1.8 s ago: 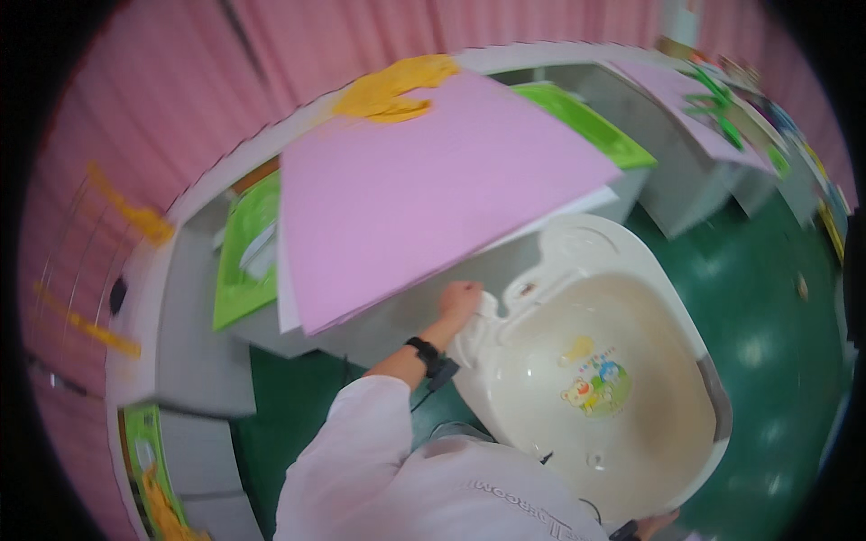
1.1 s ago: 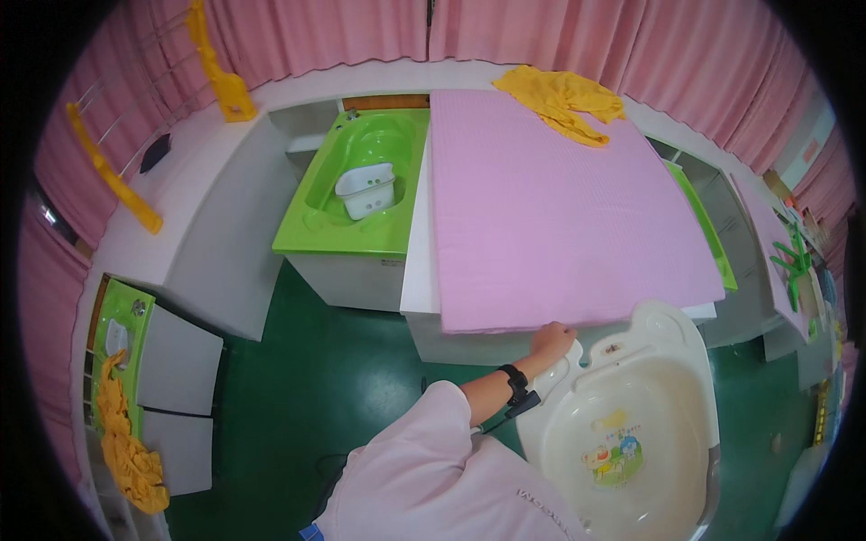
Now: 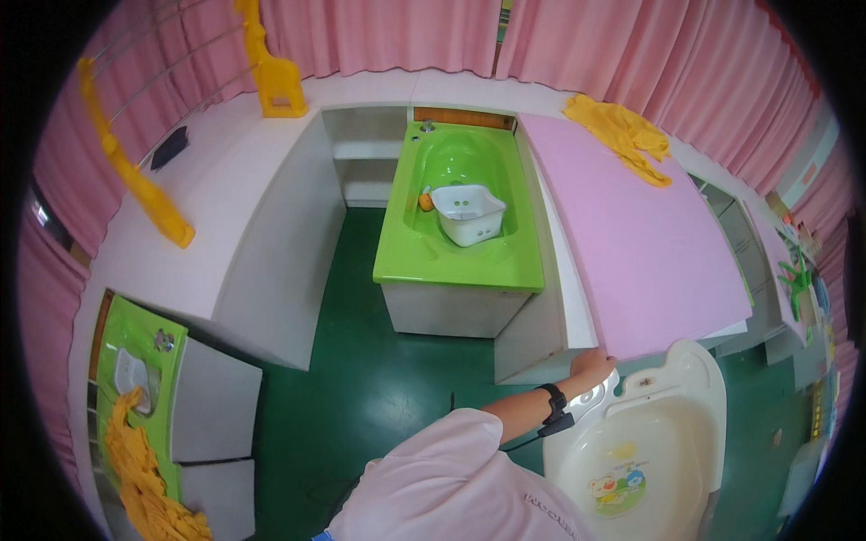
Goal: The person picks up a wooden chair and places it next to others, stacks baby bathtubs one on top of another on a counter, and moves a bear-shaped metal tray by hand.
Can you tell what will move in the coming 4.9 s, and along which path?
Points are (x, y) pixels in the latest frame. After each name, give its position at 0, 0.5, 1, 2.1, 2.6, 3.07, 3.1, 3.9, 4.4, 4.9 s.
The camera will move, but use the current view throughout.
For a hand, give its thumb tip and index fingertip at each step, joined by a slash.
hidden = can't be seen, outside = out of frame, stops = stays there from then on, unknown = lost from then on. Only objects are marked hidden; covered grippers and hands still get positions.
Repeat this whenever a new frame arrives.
cream baby bathtub with green circle bear print: (636, 460) (635, 477) (667, 490) (757, 433) (781, 427) (784, 433) (784, 434) (803, 420) (810, 410) (823, 389)
left hand: (611, 358)/(603, 364) (618, 358)/(608, 360) (659, 364)/(648, 367) (760, 356)/(753, 358) (767, 361)/(763, 365) (782, 367)/(778, 369) (784, 369)/(780, 371) (797, 379)/(794, 382) (806, 362)/(804, 364) (819, 350)/(818, 353)
right hand: (710, 508)/(703, 503) outside outside (724, 540)/(719, 536) (772, 508)/(766, 508) (765, 509)/(759, 510) (765, 510)/(758, 510) unknown

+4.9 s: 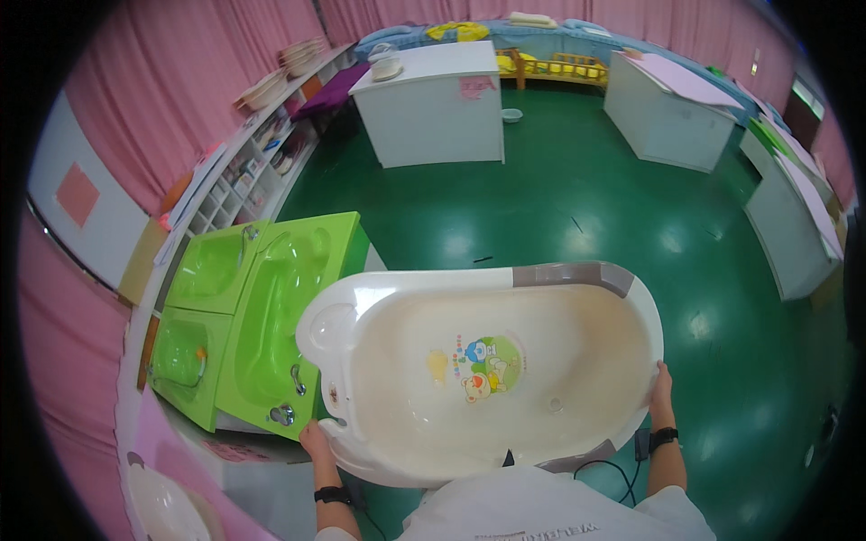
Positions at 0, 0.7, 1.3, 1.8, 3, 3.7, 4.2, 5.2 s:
cream baby bathtub with green circle bear print: (482, 369) (459, 213) (408, 150) (344, 149) (305, 100) (298, 59) (279, 49) (277, 52)
left hand: (313, 421)/(320, 429) (336, 229)/(339, 238) (318, 202)/(322, 208) (281, 212)/(285, 213) (257, 136)/(259, 137) (260, 80)/(261, 80) (243, 67)/(244, 69) (245, 61)/(246, 64)
right hand: (659, 363)/(650, 365) (603, 245)/(598, 253) (523, 128)/(519, 136) (423, 105)/(427, 109) (358, 73)/(361, 76) (349, 43)/(350, 44) (317, 25)/(318, 25) (305, 32)/(305, 32)

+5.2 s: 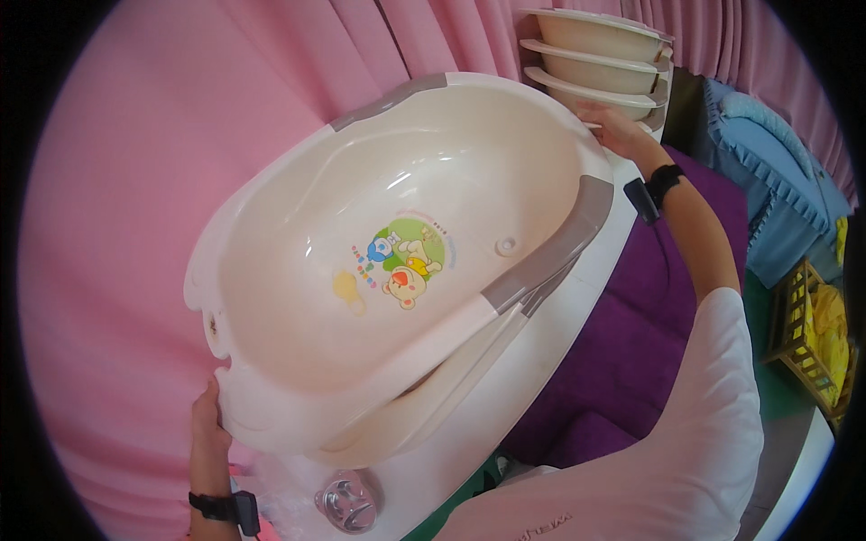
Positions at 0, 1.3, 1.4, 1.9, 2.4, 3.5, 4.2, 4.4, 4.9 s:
cream baby bathtub with green circle bear print: (399, 260) (363, 254) stops
left hand: (210, 376)/(226, 373) (340, 484)/(347, 491) (363, 496)/(367, 502) (496, 530)/(492, 531) outside unknown
right hand: (583, 115)/(577, 104) outside/(631, 539) outside outside unknown

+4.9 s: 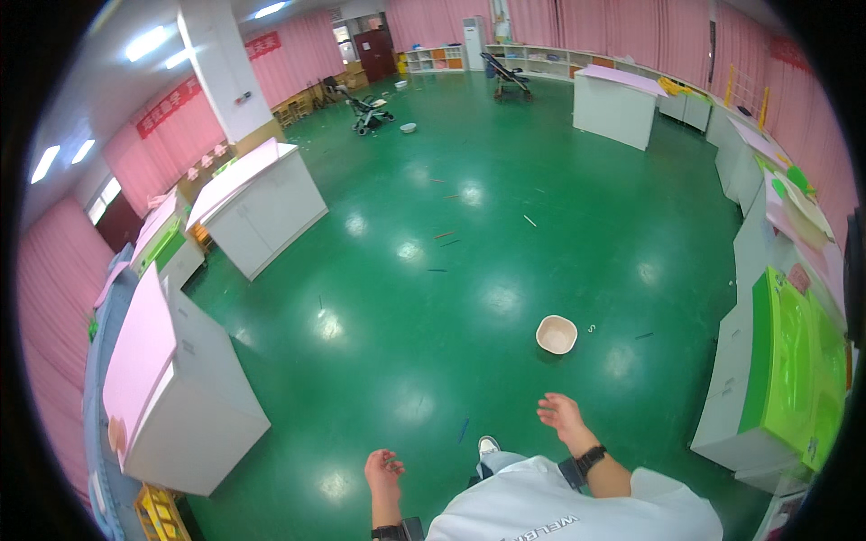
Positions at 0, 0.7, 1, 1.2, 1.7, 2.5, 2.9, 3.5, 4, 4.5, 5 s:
left hand: (383, 455)/(387, 454) (339, 284)/(343, 286) (347, 219)/(350, 221) (364, 190)/(366, 193) (361, 165)/(364, 168) (417, 123)/(419, 125) (460, 118)/(461, 120) (530, 117)/(531, 119) (629, 125)/(630, 127) (682, 144)/(683, 146) (730, 170)/(729, 174)
right hand: (557, 406)/(552, 402) (470, 257)/(469, 259) (459, 217)/(459, 218) (459, 199)/(458, 201) (442, 142)/(441, 144) (468, 144)/(471, 147) (510, 142)/(513, 145) (574, 149)/(577, 152) (631, 159)/(633, 163) (703, 184)/(704, 187) (758, 196)/(758, 201)

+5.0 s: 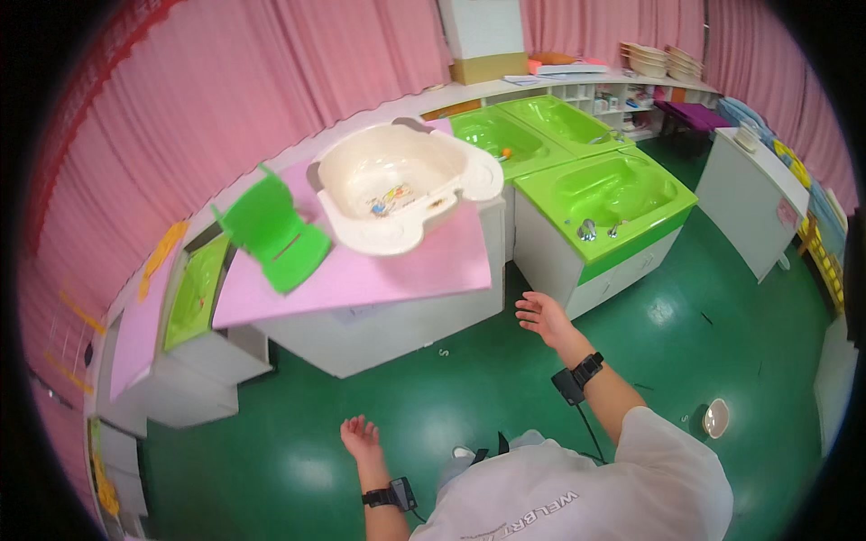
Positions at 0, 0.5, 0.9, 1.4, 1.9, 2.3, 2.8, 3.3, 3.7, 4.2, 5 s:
cream baby bathtub with bear and tree print: (399, 183) (391, 195) (375, 211) (371, 194) (371, 197) (368, 200) (366, 202) (327, 200) (316, 191) (307, 169) (462, 48)
left hand: (340, 421)/(351, 420) (372, 250)/(375, 245) (289, 270)/(299, 269) (305, 257)/(313, 257) (276, 259)/(283, 262) (284, 279)/(288, 283) (272, 243)/(277, 245) (270, 210)/(278, 212) (289, 185)/(296, 189) (313, 152)/(315, 157) (419, 67)/(420, 72)
right hand: (531, 295)/(523, 295) (496, 167)/(487, 174) (446, 171)/(440, 183) (421, 192)/(416, 201) (465, 133)/(459, 142) (471, 148)/(469, 151) (448, 185)/(453, 182) (359, 215)/(371, 211) (314, 237)/(327, 234) (292, 254)/(302, 251) (505, 46)/(509, 49)

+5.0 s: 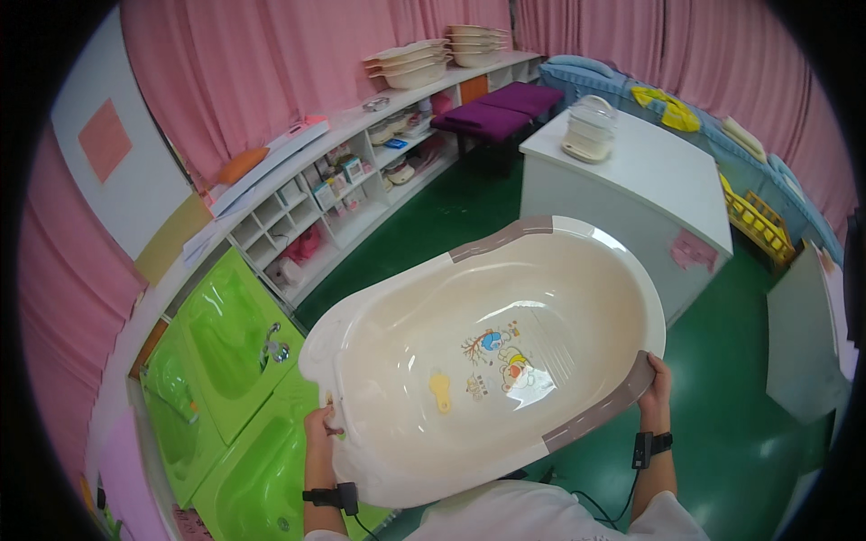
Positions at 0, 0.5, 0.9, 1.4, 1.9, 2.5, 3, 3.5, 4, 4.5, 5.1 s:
cream baby bathtub with bear and tree print: (487, 360) (434, 245) (413, 180) (399, 127) (425, 78) (408, 47) (415, 45) (421, 62) (417, 66) (413, 64) hidden
left hand: (327, 406)/(333, 411) (308, 293)/(314, 301) (316, 210)/(318, 217) (326, 149)/(325, 154) (369, 85)/(368, 88) (361, 49)/(362, 50) (376, 41)/(375, 43) (392, 51)/(385, 56) (396, 62)/(390, 62) (396, 128)/(397, 129) (436, 200)/(434, 205)
right hand: (652, 354)/(643, 348) (557, 204)/(551, 205) (507, 138)/(502, 141) (476, 99)/(471, 102) (499, 71)/(499, 73) (477, 28)/(475, 27) (471, 24)/(470, 24) (466, 38)/(466, 39) (477, 51)/(478, 53) (441, 108)/(441, 110) (370, 148)/(372, 149)

